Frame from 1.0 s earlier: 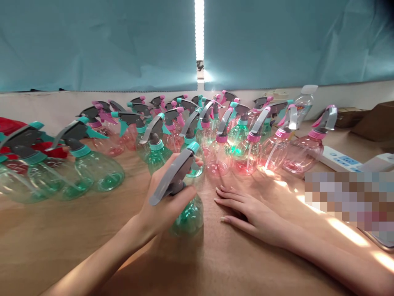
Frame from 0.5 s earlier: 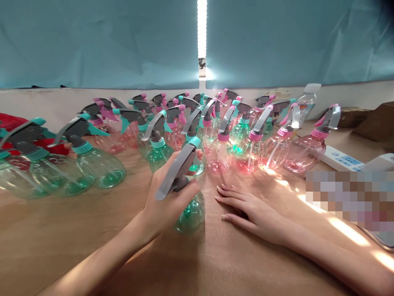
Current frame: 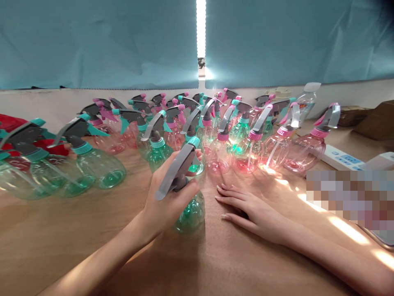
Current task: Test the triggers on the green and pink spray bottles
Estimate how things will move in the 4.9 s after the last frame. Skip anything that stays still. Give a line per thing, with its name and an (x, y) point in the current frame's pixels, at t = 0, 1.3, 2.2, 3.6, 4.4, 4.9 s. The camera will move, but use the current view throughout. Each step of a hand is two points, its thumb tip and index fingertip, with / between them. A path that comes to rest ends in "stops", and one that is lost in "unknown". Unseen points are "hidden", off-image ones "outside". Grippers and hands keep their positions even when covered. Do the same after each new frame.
green spray bottle with grey and teal trigger: (187, 197) (187, 199) (187, 199) (103, 225) (133, 168) (129, 164)
left hand: (195, 181)/(201, 159) (193, 181)/(200, 162) (195, 181)/(201, 160) (102, 220)/(86, 183) (78, 222)/(79, 200) (92, 218)/(95, 198)
right hand: (225, 219)/(214, 200) (225, 219)/(214, 199) (225, 220)/(215, 200) (96, 253)/(106, 210) (121, 180)/(136, 158) (121, 178)/(132, 152)

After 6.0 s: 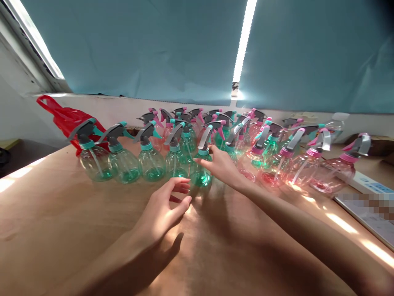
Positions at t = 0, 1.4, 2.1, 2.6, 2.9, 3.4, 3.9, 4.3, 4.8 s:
green spray bottle with grey and teal trigger: (201, 168) (248, 197) (247, 194) (249, 193) (249, 193) (246, 193) (242, 195) stops
left hand: (190, 194)/(190, 184) (248, 179)/(258, 163) (248, 178)/(252, 174) (248, 178)/(254, 174) (249, 178)/(253, 179) (248, 177)/(256, 164) (243, 178)/(241, 180) (244, 179)/(245, 177) (243, 179)/(240, 180)
right hand: (196, 159)/(203, 153) (259, 224)/(246, 198) (257, 220)/(244, 197) stops

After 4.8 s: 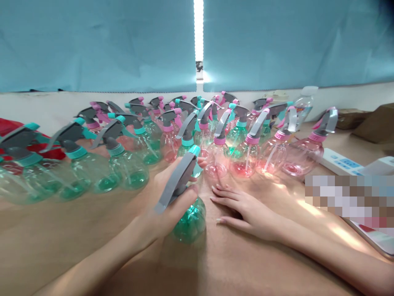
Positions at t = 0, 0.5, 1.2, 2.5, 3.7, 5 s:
left hand: (192, 185)/(188, 187) (193, 185)/(190, 186) (192, 189)/(199, 182) (192, 181)/(198, 157) (193, 180)/(202, 162) (189, 186)/(195, 181)

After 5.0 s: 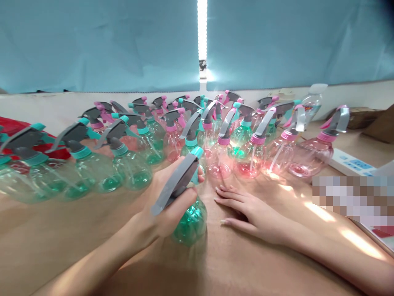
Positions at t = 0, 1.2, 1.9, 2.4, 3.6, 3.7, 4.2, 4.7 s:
left hand: (193, 187)/(199, 182) (194, 183)/(205, 171) (196, 182)/(205, 168) (193, 184)/(203, 172) (191, 184)/(185, 188) (193, 185)/(190, 185) (194, 181)/(203, 162) (195, 179)/(202, 167)

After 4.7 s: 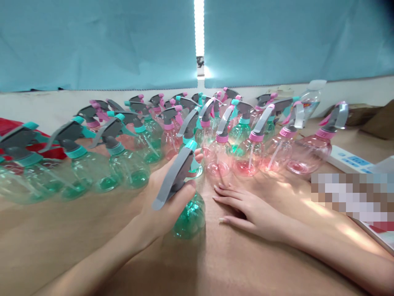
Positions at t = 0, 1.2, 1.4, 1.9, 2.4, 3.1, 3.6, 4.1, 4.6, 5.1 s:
green spray bottle with grey and teal trigger: (187, 205) (186, 205) (186, 205) (184, 205) (187, 202) (185, 205) (157, 213) (159, 175) (157, 165) (158, 161)
left hand: (193, 178)/(200, 166) (196, 185)/(209, 159) (195, 183)/(207, 158) (189, 184)/(197, 180) (196, 180)/(205, 154) (193, 177)/(197, 151) (171, 191)/(163, 160) (128, 212)/(131, 203) (132, 216)/(137, 209) (134, 213)/(138, 208)

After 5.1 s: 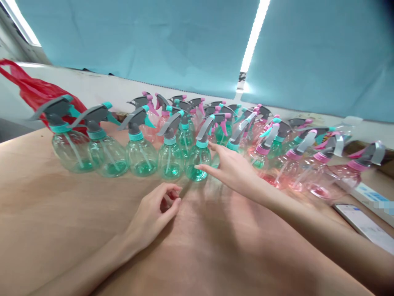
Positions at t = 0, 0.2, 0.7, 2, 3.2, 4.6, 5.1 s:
green spray bottle with grey and teal trigger: (231, 149) (231, 149) (228, 156) (270, 226) (278, 207) (272, 210) (276, 209)
left hand: (179, 197)/(180, 194) (178, 198)/(179, 193) (203, 199)/(206, 195) (270, 194)/(282, 184) (272, 187)/(275, 188) (280, 186)/(288, 169) (272, 190)/(286, 181)
right hand: (198, 166)/(207, 146) (228, 162)/(229, 160) (222, 155)/(234, 154) (268, 246)/(255, 199) (268, 237)/(254, 195) (268, 232)/(254, 196) (267, 232)/(254, 197)

